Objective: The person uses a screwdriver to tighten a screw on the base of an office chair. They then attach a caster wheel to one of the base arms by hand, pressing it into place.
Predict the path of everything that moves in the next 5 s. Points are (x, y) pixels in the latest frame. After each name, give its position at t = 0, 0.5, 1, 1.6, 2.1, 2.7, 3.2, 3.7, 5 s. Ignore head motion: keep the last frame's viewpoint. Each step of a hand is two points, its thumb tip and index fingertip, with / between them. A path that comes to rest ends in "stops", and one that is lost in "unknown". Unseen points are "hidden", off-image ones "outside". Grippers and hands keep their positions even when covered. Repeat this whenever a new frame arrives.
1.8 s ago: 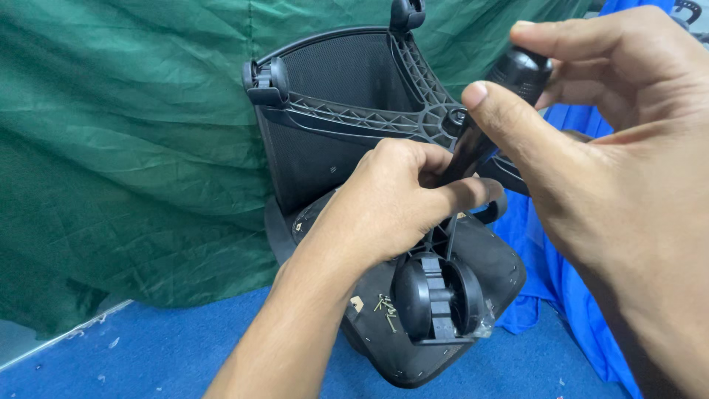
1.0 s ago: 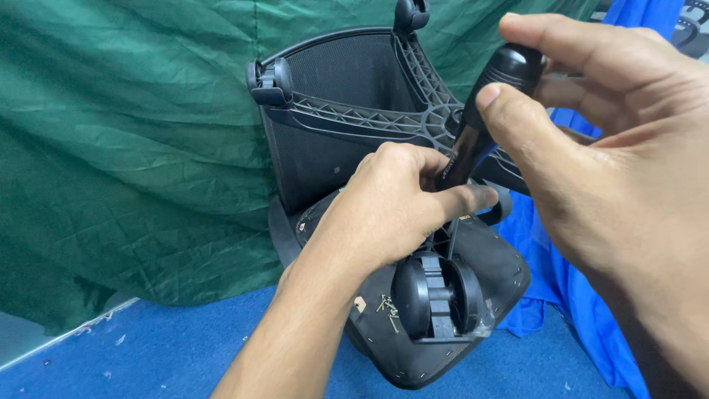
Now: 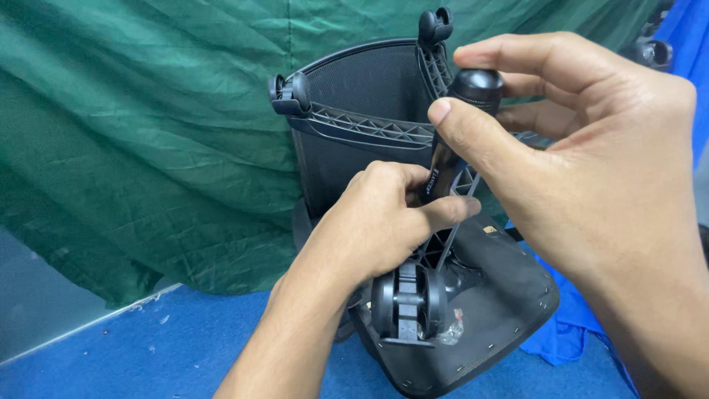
black-handled screwdriver: (448, 164) (452, 168) (447, 166) (458, 168) (462, 172) (451, 172) (454, 170) (453, 172) (478, 154)
left hand: (471, 209)/(441, 221) (471, 213)/(434, 229) (462, 201)/(464, 194) (458, 213)/(459, 190) (478, 223)/(440, 195) (477, 215)/(461, 198) (470, 199)/(481, 182) (467, 203)/(466, 198) (453, 161)/(473, 157)
right hand: (448, 109)/(468, 54) (452, 122)/(475, 64) (437, 125)/(463, 72) (449, 128)/(466, 77) (452, 126)/(474, 83) (439, 137)/(500, 82) (447, 125)/(492, 76) (446, 129)/(483, 77) (490, 105)/(488, 91)

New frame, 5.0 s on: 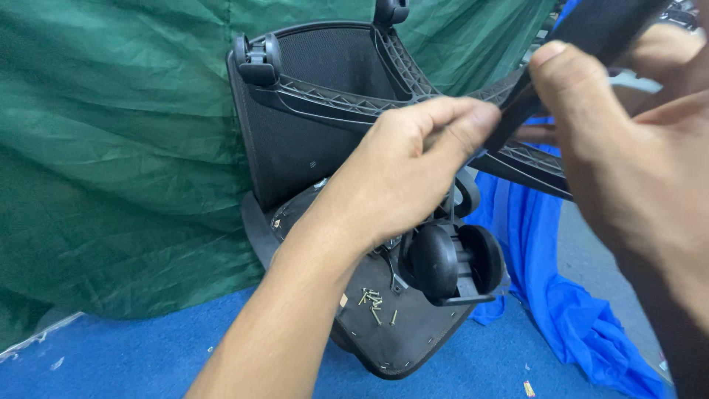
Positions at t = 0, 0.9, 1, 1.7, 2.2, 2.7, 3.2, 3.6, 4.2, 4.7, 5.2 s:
black-handled screwdriver: (515, 113) (547, 118) (526, 127) (518, 130) (511, 128) (525, 114) (518, 122) (519, 120) (521, 124) stops
left hand: (488, 121)/(495, 122) (452, 132)/(462, 135) (457, 131)/(467, 133) (494, 179)/(481, 150) (504, 179)/(496, 140) (508, 140)/(504, 120) (500, 154)/(497, 132) (501, 155)/(491, 127) (501, 171)/(489, 137) (511, 158)/(502, 143) (507, 165)/(494, 146)
right hand: (546, 48)/(536, 36) (598, 43)/(567, 48) (562, 75)/(568, 50) (555, 84)/(579, 17) (556, 69)/(596, 17) (532, 72)/outside (532, 64)/(558, 8) (535, 58)/(559, 18) (540, 56)/(560, 30) (549, 49)/(551, 14) (556, 54)/(566, 18)

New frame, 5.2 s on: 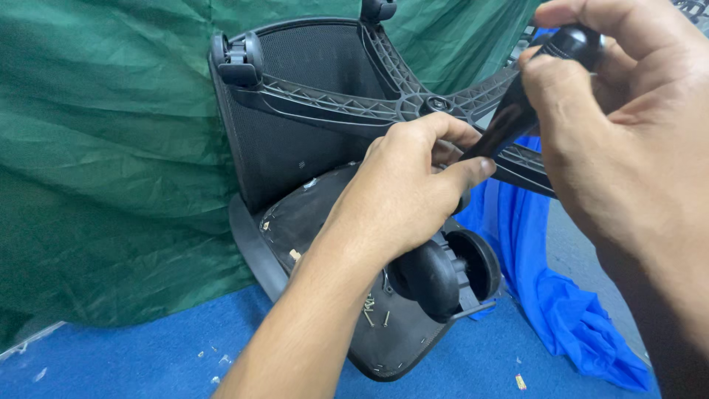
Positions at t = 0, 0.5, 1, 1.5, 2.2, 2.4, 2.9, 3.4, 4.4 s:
black-handled screwdriver: (504, 124) (491, 130) (492, 130) (497, 126) (499, 136) (499, 135) (503, 130) (502, 134) (508, 136)
left hand: (489, 167)/(477, 148) (495, 169)/(482, 153) (487, 175)/(483, 156) (479, 172)/(468, 157) (484, 184)/(471, 150) (487, 180)/(481, 155) (486, 179)/(469, 151) (486, 178)/(467, 157) (487, 165)/(489, 136)
right hand: (530, 56)/(539, 20) (507, 83)/(533, 10) (505, 82)/(548, 22) (521, 83)/(550, 14) (535, 83)/(540, 23) (509, 73)/(535, 15) (533, 77)/(573, 14) (520, 90)/(557, 30) (534, 95)/(557, 21)

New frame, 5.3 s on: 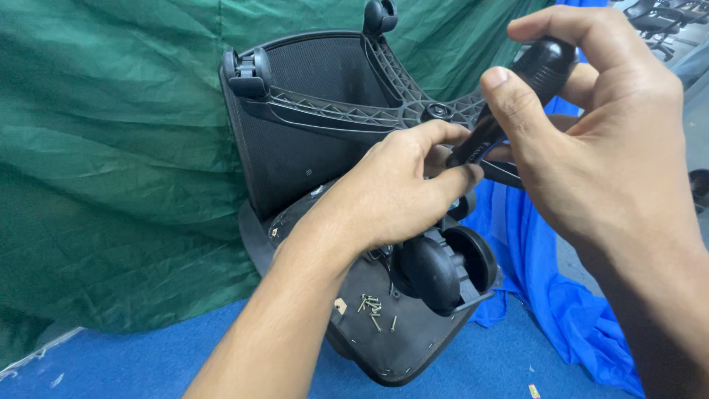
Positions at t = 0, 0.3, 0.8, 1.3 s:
left hand: (477, 173)/(472, 143) (482, 173)/(480, 171) (482, 172)/(464, 164) (480, 183)/(468, 175)
right hand: (491, 83)/(518, 34) (520, 85)/(522, 31) (499, 84)/(547, 38) (492, 87)/(522, 42)

